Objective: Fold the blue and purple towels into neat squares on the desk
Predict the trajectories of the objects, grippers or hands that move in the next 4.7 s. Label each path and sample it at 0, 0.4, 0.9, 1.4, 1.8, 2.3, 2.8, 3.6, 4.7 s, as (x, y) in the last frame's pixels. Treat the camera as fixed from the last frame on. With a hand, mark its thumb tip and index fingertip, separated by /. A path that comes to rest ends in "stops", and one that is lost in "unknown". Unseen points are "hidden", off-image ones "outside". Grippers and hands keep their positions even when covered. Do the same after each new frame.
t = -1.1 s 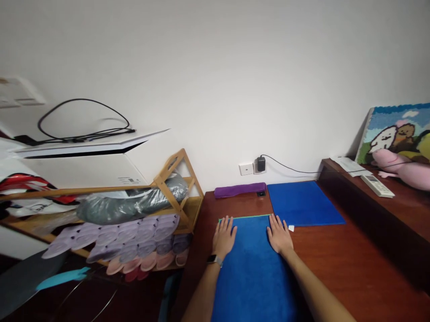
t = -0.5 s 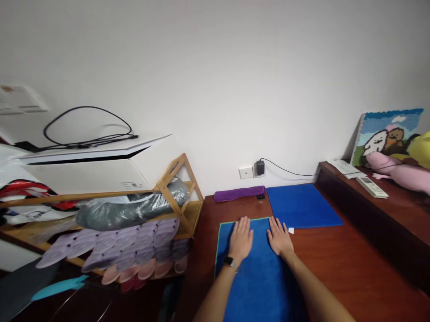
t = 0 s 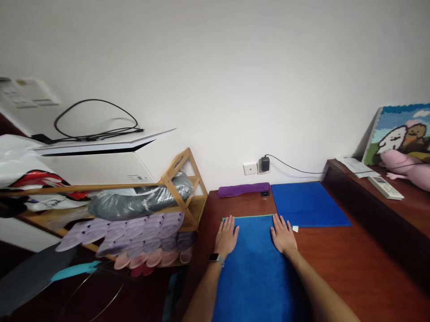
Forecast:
left hand: (240, 227)/(237, 216) (235, 227)/(233, 214) (279, 256)/(274, 238) (229, 257)/(225, 241) (284, 275)/(279, 252) (238, 280)/(233, 259) (239, 276)/(234, 257) (235, 310)/(230, 282) outside/(221, 309)
right hand: (272, 227)/(273, 216) (272, 226)/(273, 215) (278, 248)/(277, 233) (279, 252)/(280, 236) (282, 270)/(279, 250) (282, 268)/(281, 249) (286, 282)/(286, 261) (285, 280)/(284, 258) (287, 320)/(285, 289)

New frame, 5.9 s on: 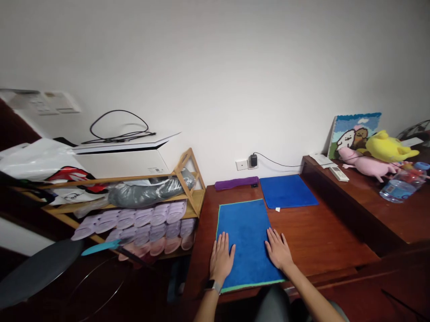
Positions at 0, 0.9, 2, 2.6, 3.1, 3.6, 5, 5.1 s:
blue towel with green trim: (247, 240) (247, 240) (247, 240) (247, 240) (247, 240) hidden (299, 169) (296, 180)
left hand: (233, 245)/(227, 232) (256, 232)/(252, 220) (228, 231)/(224, 219) (228, 213)/(225, 206) (227, 278)/(230, 263) unknown
right hand: (266, 240)/(266, 228) (262, 225)/(263, 215) (256, 208)/(259, 201) (256, 208)/(259, 200) (265, 246)/(258, 241) unknown

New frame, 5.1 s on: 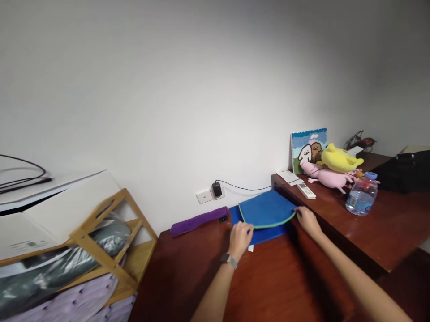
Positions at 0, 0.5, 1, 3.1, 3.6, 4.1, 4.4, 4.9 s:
blue towel with green trim: (267, 210) (266, 220) stops
purple towel: (199, 221) (199, 221) (199, 221) outside outside outside outside outside
left hand: (251, 228)/(254, 230) (242, 275)/(249, 268) (174, 304)/(182, 293) outside unknown
right hand: (300, 213)/(294, 210) (309, 248)/(302, 239) (230, 243)/(228, 243) unknown

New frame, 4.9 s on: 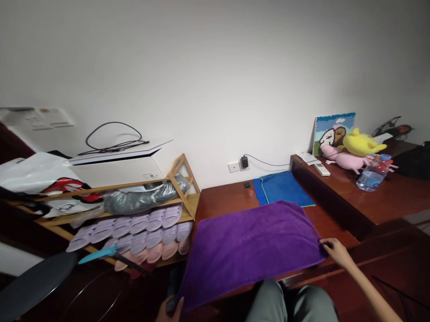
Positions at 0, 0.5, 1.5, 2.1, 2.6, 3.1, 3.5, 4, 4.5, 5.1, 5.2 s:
purple towel: (254, 248) (257, 238) (254, 234) stops
right hand: (324, 244)/(320, 242) (298, 201)/(298, 202) (297, 197)/(297, 194) (237, 221)/(236, 212) (285, 206)/(287, 199) (250, 211)/(250, 202) (265, 212)/(264, 204) (289, 205)/(290, 197) (241, 225)/(239, 214) (294, 204)/(294, 197) (293, 205)/(293, 197)

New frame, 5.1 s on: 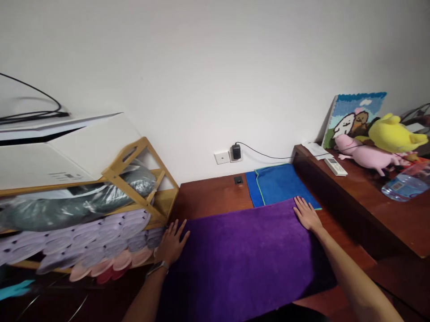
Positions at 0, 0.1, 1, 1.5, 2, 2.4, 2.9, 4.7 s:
purple towel: (245, 259) (245, 259) (245, 259) (245, 259) (245, 259) (245, 259) (245, 259) (249, 250)
left hand: (187, 233)/(185, 221) (186, 234)/(185, 221) (187, 233)/(185, 222) (187, 233)/(184, 221) (185, 233)/(185, 221) (187, 232)/(186, 220) (196, 266)/(195, 249) (344, 284)/(349, 284)
right hand: (295, 208)/(295, 198) (295, 208)/(294, 198) (229, 230)/(228, 215) (288, 209)/(288, 199) (288, 208)/(288, 198) (285, 209)/(285, 198) (268, 243)/(266, 227) (299, 195)/(296, 196)

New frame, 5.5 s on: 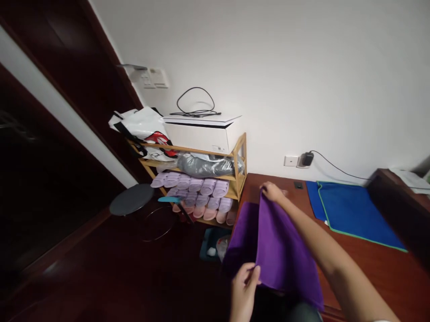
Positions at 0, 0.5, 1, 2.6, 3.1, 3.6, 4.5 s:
purple towel: (277, 252) (267, 252) (264, 248) (321, 265) (286, 221) (286, 233) (291, 241)
right hand: (265, 191)/(261, 189) (247, 204)/(245, 203) (247, 200)/(247, 200) (424, 241)/(412, 247) (309, 228)/(309, 218) (317, 271)/(315, 253) (346, 280)/(344, 283)

